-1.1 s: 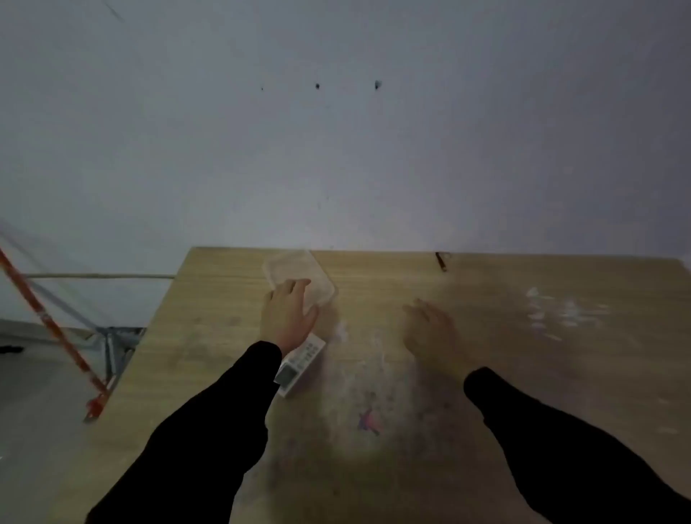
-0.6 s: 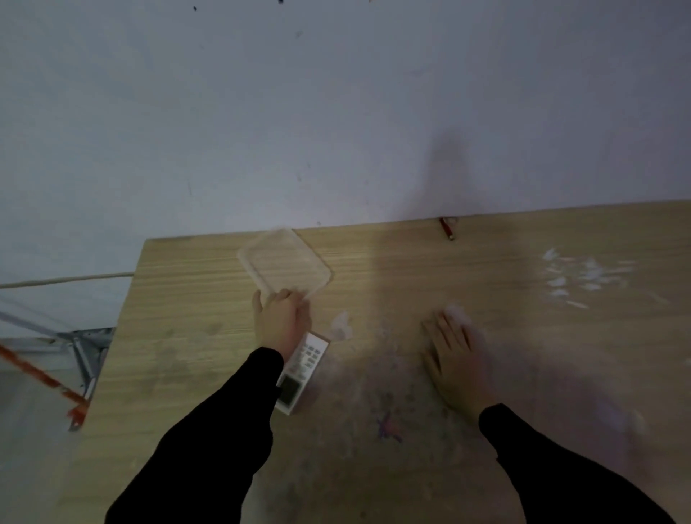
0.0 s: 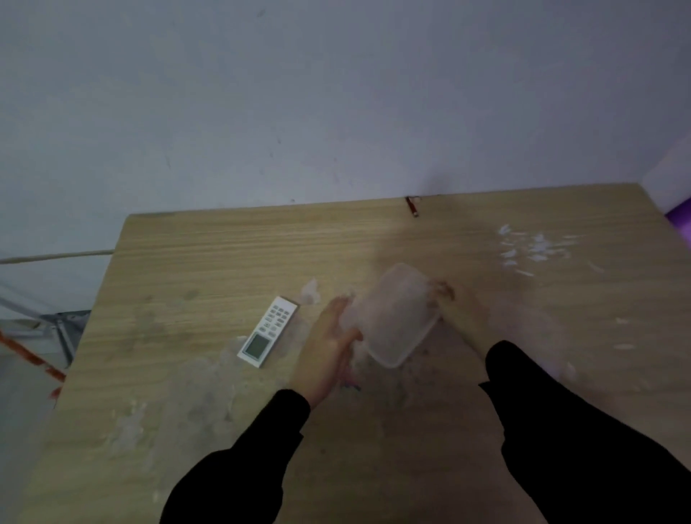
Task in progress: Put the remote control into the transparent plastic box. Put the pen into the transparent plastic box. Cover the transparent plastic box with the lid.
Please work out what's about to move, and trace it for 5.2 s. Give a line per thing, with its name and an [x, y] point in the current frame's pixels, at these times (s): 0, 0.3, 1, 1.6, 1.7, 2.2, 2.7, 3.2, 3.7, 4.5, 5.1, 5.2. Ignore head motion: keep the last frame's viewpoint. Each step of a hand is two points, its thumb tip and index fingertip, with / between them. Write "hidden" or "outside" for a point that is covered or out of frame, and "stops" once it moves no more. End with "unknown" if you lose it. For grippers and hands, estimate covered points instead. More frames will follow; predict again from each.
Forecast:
transparent plastic box: [391, 314] [390, 341] [385, 341] [377, 338] stops
white remote control: [268, 331] [268, 331] [354, 318] [368, 325] stops
small red pen: [411, 206] [411, 206] [411, 206] [411, 206] [411, 206] [411, 221] [392, 311] [382, 355] [383, 363] stops
transparent plastic lid: [529, 341] [529, 341] [529, 341] [529, 341] [529, 341] [529, 341] [529, 341] [529, 341] [528, 353] [457, 332] [384, 340] [383, 340]
left hand: [356, 340]/[357, 314] [323, 334]/[331, 304] [348, 336]/[346, 305] [359, 338]/[353, 308] [363, 333]/[353, 303] [358, 335]/[352, 302] [385, 325]/[382, 303] [352, 364]/[349, 352] [395, 360]/[398, 342] [398, 315]/[401, 313] [325, 354]/[321, 340] [325, 355]/[319, 339]
right hand: [434, 296]/[428, 287] [435, 340]/[439, 342] [427, 349]/[428, 352] [433, 297]/[431, 294] [428, 270]/[429, 254] [413, 224]/[408, 227] [407, 315]/[399, 312] [397, 349]/[392, 355] [501, 375]/[542, 348] [442, 361]/[433, 338] [428, 347]/[422, 321] [428, 347]/[422, 320]

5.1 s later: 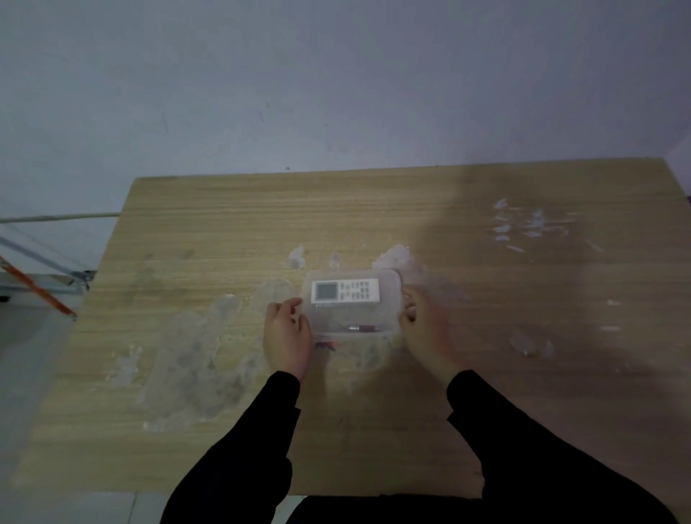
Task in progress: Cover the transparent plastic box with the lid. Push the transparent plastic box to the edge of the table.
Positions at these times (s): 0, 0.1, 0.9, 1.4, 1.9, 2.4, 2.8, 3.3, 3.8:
transparent plastic box: [352, 307] [352, 307] [352, 307] [352, 307] [352, 307] [352, 307] [342, 305] [306, 278] [195, 216]
white remote control: [345, 291] [345, 291] [345, 291] [345, 291] [345, 291] [345, 291] [344, 290] [299, 268] [192, 209]
small red pen: [362, 328] [362, 328] [362, 328] [362, 328] [362, 328] [359, 330] [358, 330] [319, 303] [223, 238]
transparent plastic lid: [352, 303] [351, 302] [339, 294] [341, 289] [341, 288] [337, 287] [328, 298] [284, 269] [166, 203]
left hand: [300, 315]/[299, 302] [301, 315]/[297, 300] [325, 296]/[319, 270] [338, 299]/[326, 267] [346, 296]/[339, 265] [346, 292]/[348, 263] [322, 299]/[306, 268] [290, 320]/[292, 296] [202, 260]/[183, 230]
right hand: [402, 315]/[399, 289] [402, 315]/[400, 288] [372, 300]/[388, 269] [370, 294]/[387, 270] [351, 301]/[365, 268] [349, 298]/[359, 262] [360, 299]/[378, 268] [328, 295]/[334, 281] [226, 252]/[221, 231]

